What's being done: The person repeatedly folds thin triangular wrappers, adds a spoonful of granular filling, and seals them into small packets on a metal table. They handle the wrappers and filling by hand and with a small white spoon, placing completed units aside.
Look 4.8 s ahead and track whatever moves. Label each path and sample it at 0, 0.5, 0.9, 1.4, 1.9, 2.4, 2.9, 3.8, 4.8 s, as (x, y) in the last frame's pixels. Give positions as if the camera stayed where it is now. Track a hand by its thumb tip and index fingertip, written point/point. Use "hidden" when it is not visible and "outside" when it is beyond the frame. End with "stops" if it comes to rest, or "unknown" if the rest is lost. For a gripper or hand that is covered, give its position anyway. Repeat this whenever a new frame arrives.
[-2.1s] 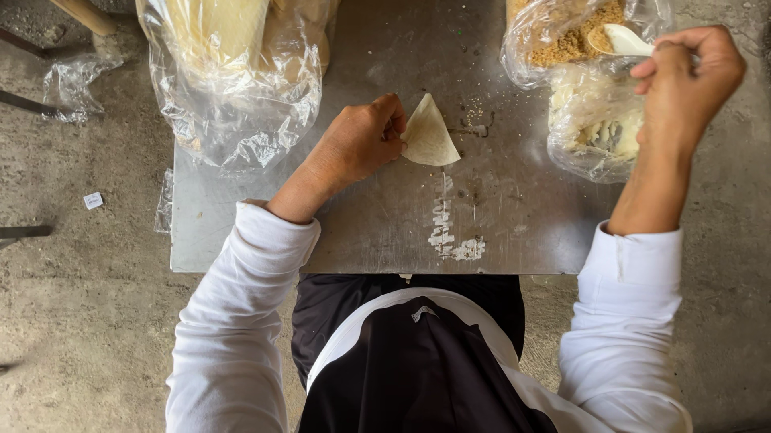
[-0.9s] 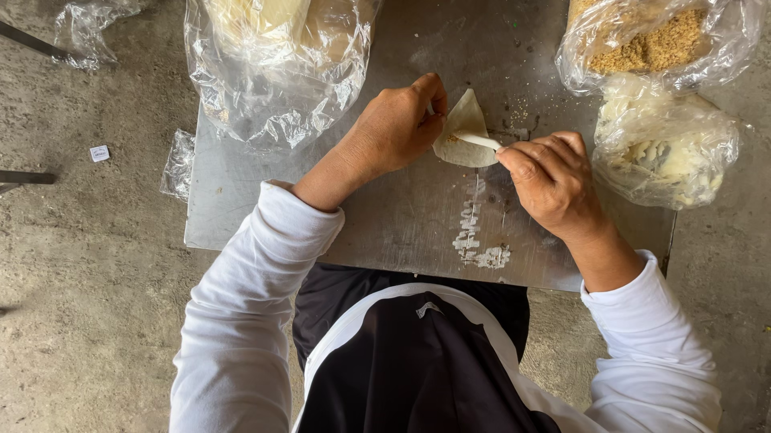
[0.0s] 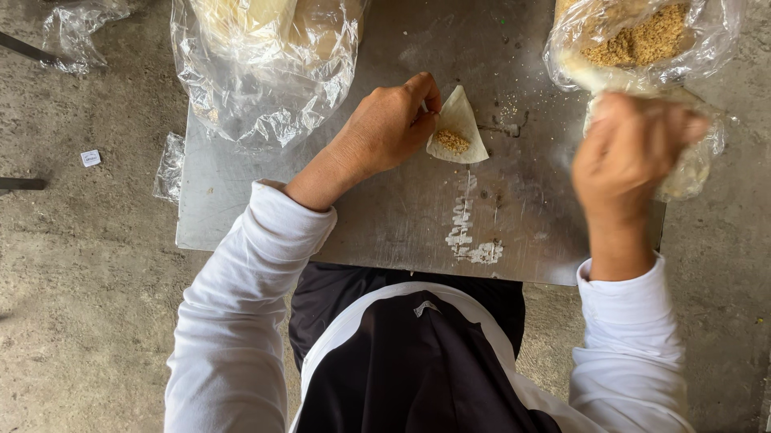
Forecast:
small white plastic spoon: (590, 77) (653, 53) stops
left hand: (427, 114)/(429, 105) (431, 120)/(435, 105) (436, 127)/(439, 111) (441, 130)/(443, 119) (445, 148)/(448, 138) (446, 156)/(455, 135) (447, 141)/(444, 130) (442, 140)/(436, 129) (448, 119)/(439, 108)
right hand: (605, 107)/(599, 112) (542, 124)/(554, 101) (484, 153)/(479, 145) (468, 146)/(467, 137) (460, 170)/(461, 149) (455, 164)/(461, 147) (464, 145)/(468, 136) (453, 149)/(462, 144) (463, 128)/(464, 120)

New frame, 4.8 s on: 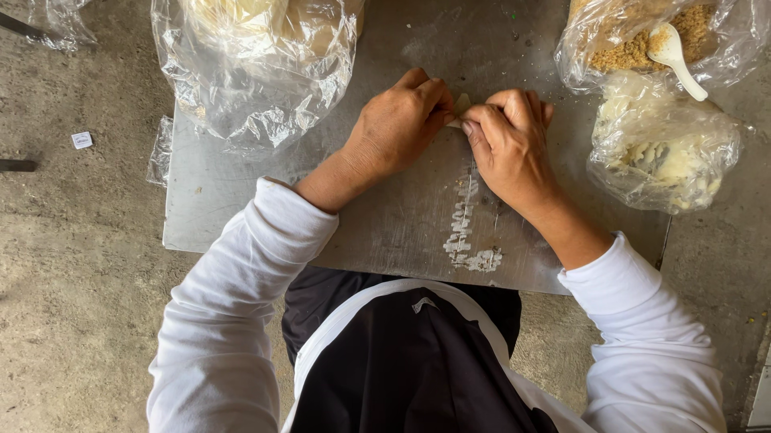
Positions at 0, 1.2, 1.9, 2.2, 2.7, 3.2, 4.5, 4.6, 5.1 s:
thin triangular wrapper: (459, 115) (481, 96) hidden hidden hidden hidden hidden hidden hidden
clear plastic bag of wrappers: (255, 53) (255, 53) (255, 53) (255, 53) (255, 53) (255, 53) outside outside (266, 7)
left hand: (450, 117)/(441, 105) (466, 98)/(463, 77) (451, 99)/(452, 90) (445, 95)/(445, 90) (442, 154)/(449, 138) (257, 152)/(241, 132) (203, 73)/(195, 74) (223, 72)/(209, 72) (261, 118)/(187, 63)
right hand: (466, 127)/(467, 119) (472, 102)/(481, 84) (575, 261)/(580, 256) (581, 238)/(584, 237) (767, 292)/(766, 280) (456, 186)/(456, 178) (474, 164)/(473, 155) stops

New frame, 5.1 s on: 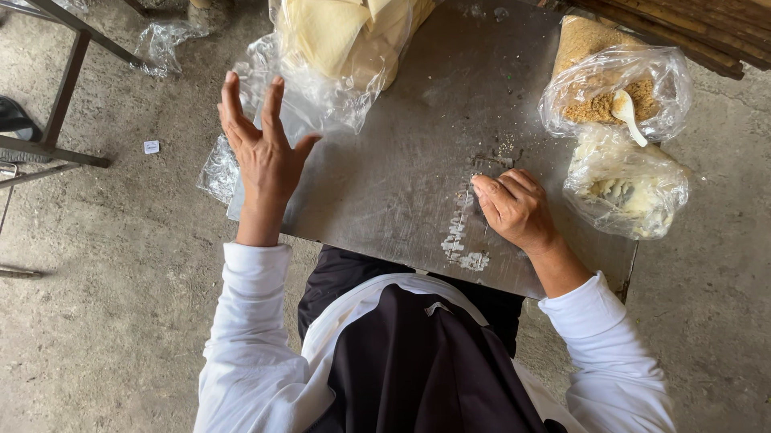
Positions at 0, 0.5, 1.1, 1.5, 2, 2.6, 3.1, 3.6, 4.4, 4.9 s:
left hand: (312, 133)/(273, 87) (258, 120)/(250, 136) (295, 146)/(288, 113) (309, 109)/(289, 69) (312, 89)/(316, 39) (310, 80)/(306, 84) (306, 90)/(303, 88) (302, 79)/(315, 53) (317, 66)/(317, 53) (289, 95)/(294, 49)

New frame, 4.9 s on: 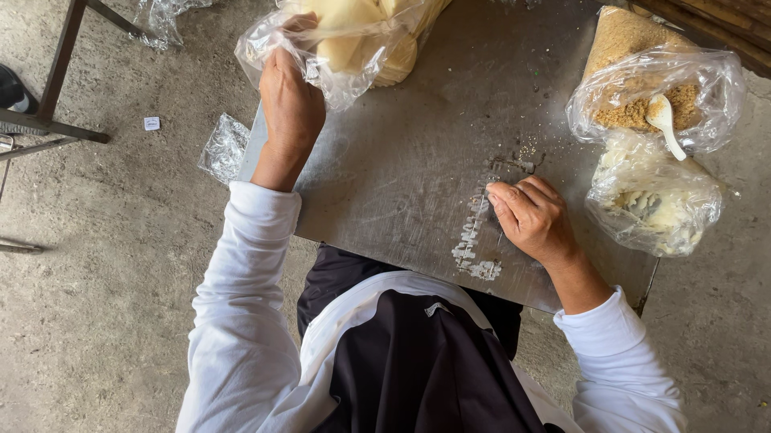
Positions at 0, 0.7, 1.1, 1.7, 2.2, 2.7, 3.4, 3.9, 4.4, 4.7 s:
small stack of triangular wrappers: (336, 26) (299, 177) (348, 214) (443, 214) (441, 206) (437, 206) (441, 203) (453, 201) stops
thin triangular wrapper: hidden (330, 109) (330, 109) (330, 109) (344, 103) (264, 218) (439, 91) (436, 150) (463, 169) (529, 1)
left hand: (295, 81)/(302, 32) (266, 171)/(268, 150) (314, 206)/(331, 180) (349, 187)/(346, 171) (322, 120)/(316, 99) (213, 194)/(217, 194) (436, 74)/(439, 71) (436, 126)/(441, 124) (458, 141)/(456, 140) (460, 156)/(450, 130)
right hand: (492, 194)/(493, 184) (490, 197)/(489, 190) (489, 211)/(494, 176) (443, 214)/(441, 200) (447, 200)/(445, 189) (439, 202)/(439, 192) (443, 198)/(446, 180) (478, 152)/(492, 117) (470, 152)/(466, 144) (539, 10)/(539, 9)

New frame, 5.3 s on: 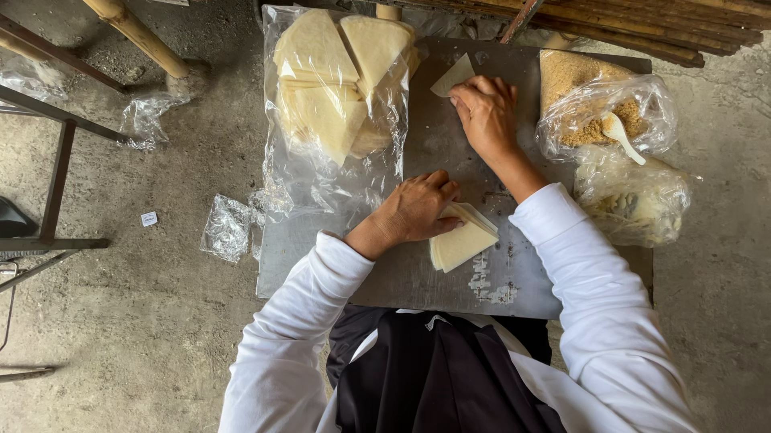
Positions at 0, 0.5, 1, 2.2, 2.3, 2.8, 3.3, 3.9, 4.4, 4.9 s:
small stack of triangular wrappers: (461, 238) (461, 241) (451, 211) (445, 157) (444, 155) (453, 161) (453, 164) (448, 172) (439, 161) (441, 160)
thin triangular wrapper: hidden hidden hidden hidden hidden hidden hidden (468, 163) (523, 100) (450, 91)
left hand: (458, 223)/(453, 197) (457, 224)/(458, 204) (458, 198)/(462, 177) (425, 141)/(444, 153) (428, 144)/(443, 150) (447, 162)/(455, 157) (449, 166)/(453, 160) (452, 166)/(451, 159) (436, 152)/(440, 151) (441, 157)/(441, 150)
right hand: (448, 89)/(446, 84) (447, 99)/(446, 84) (475, 190)/(462, 157) (466, 178)/(461, 171) (462, 185)/(464, 168) (466, 172)/(468, 159) (462, 174)/(469, 161) (467, 172)/(470, 167) (525, 86)/(531, 81) (450, 101)/(446, 93)

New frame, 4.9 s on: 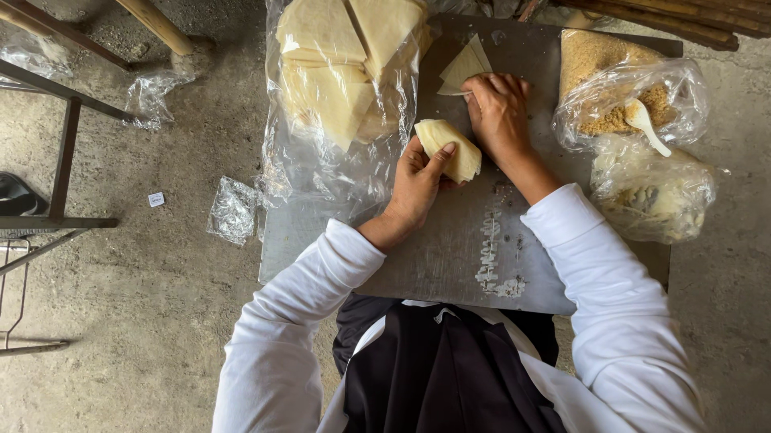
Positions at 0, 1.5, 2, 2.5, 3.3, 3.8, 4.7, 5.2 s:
thin triangular wrapper: hidden hidden hidden hidden (468, 136) (470, 127) (461, 85) (461, 84)
right hand: (461, 85)/(458, 77) (467, 78)/(463, 72) (465, 83)/(461, 78) (467, 92)/(461, 80) (478, 139)/(476, 127) (478, 131)/(481, 128) (465, 90)/(461, 86) (463, 93)/(459, 87)

